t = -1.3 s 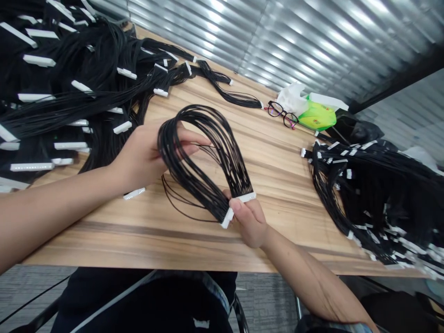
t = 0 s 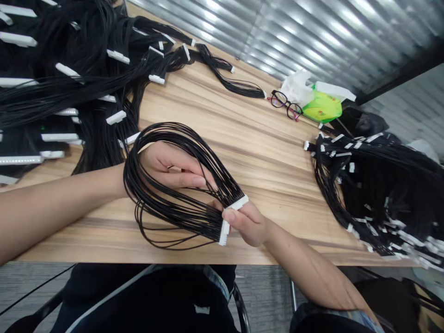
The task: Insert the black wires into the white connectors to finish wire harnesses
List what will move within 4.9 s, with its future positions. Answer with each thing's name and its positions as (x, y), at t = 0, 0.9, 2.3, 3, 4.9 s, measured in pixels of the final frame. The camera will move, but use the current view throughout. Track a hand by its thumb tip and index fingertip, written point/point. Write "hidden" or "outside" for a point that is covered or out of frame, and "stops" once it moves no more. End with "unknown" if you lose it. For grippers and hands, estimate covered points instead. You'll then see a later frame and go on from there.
looped black wire harness with white connectors: (186, 185) (207, 160) (226, 156) (231, 146) (180, 197)
right hand: (218, 215)/(227, 231) (238, 189)/(235, 212) (233, 186)/(225, 204) (249, 166)/(237, 193) (221, 221)/(227, 229)

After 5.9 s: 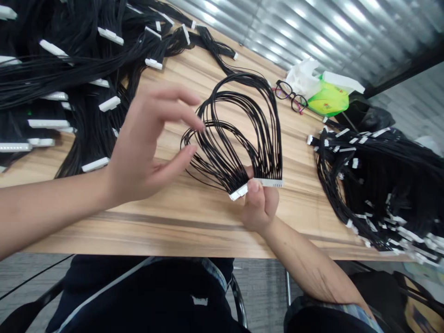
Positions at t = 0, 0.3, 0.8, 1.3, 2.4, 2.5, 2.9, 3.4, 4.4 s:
looped black wire harness with white connectors: (237, 139) (232, 143) (228, 142) (220, 140) (208, 165) (206, 162) (202, 184) (223, 147) (223, 145)
left hand: (197, 148)/(200, 133) (197, 172)/(214, 189) (203, 176)/(209, 186) (198, 269)/(174, 242) (206, 163)/(191, 163) unknown
right hand: (249, 181)/(229, 182) (240, 184)/(226, 186) (231, 184)/(226, 199) (232, 174)/(229, 193) (222, 193)/(222, 208) (221, 193)/(224, 208) (220, 207)/(227, 222) (240, 184)/(226, 188) (241, 181)/(223, 190)

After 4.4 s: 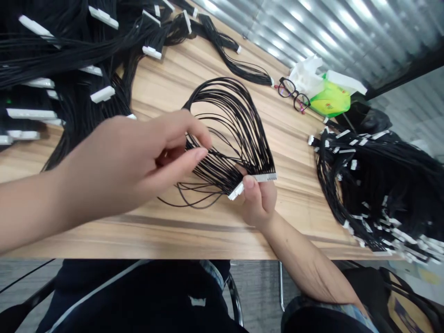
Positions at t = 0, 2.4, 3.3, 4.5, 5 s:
looped black wire harness with white connectors: (228, 143) (221, 149) (220, 147) (213, 145) (208, 171)
left hand: (197, 151)/(203, 152) (198, 182)/(206, 181) (161, 193)/(216, 200) (192, 152)/(181, 152) (203, 158)/(195, 153)
right hand: (245, 182)/(224, 191) (237, 190)/(223, 198) (238, 188)/(221, 198) (229, 186)/(216, 191) (227, 200)/(228, 214)

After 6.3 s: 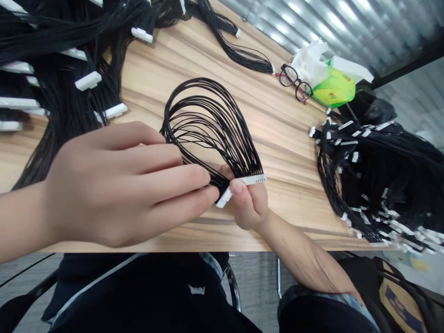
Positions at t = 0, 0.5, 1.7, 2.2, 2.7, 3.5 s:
looped black wire harness with white connectors: (216, 139) (215, 138) (204, 148) (204, 146) (214, 140) (206, 139)
left hand: (173, 187)/(204, 196) (199, 172)/(200, 170) (205, 164)/(202, 156) (196, 179)/(217, 174) (180, 207)/(203, 173) (203, 260)/(151, 241)
right hand: (230, 185)/(224, 199) (223, 177)/(218, 195) (220, 190)/(213, 201) unknown

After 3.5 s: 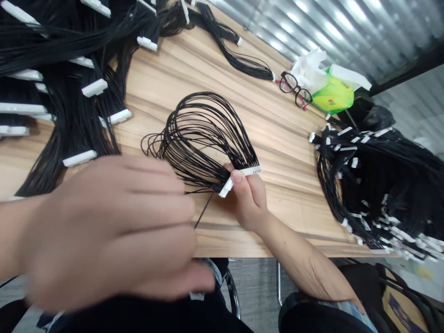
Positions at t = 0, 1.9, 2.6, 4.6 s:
looped black wire harness with white connectors: (208, 145) (219, 145) (220, 145) (201, 160)
left hand: (205, 267)/(153, 247) (202, 179)/(207, 178) (194, 182)/(211, 185) (204, 138)/(188, 138)
right hand: (232, 174)/(225, 198) (237, 185)/(222, 201) (234, 186)/(220, 196) (222, 193)/(217, 204)

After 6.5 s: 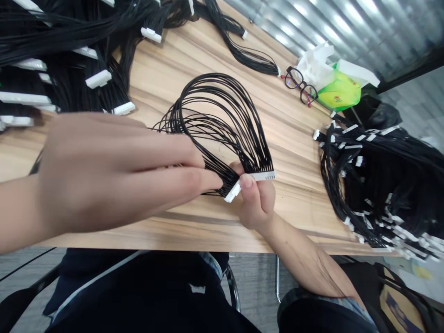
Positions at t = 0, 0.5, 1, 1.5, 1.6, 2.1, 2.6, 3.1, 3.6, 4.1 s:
looped black wire harness with white connectors: (223, 135) (224, 138) (222, 138) (213, 142) (211, 144) (218, 138) (218, 133) (207, 146) (206, 145) (211, 137)
left hand: (191, 180)/(202, 179) (173, 184)/(214, 184) (216, 185)/(217, 186) (210, 187)/(213, 188) (209, 186)/(208, 189) (200, 213)/(162, 195) (197, 139)/(185, 120) (194, 129)/(194, 128) unknown
right hand: (242, 179)/(227, 191) (237, 183)/(224, 187) (233, 187)/(218, 192) (225, 183)/(218, 196) (223, 184)/(215, 198) (234, 177)/(222, 195) (234, 174)/(222, 184) (221, 187)/(213, 196) (225, 185)/(216, 194) (234, 176)/(224, 194)

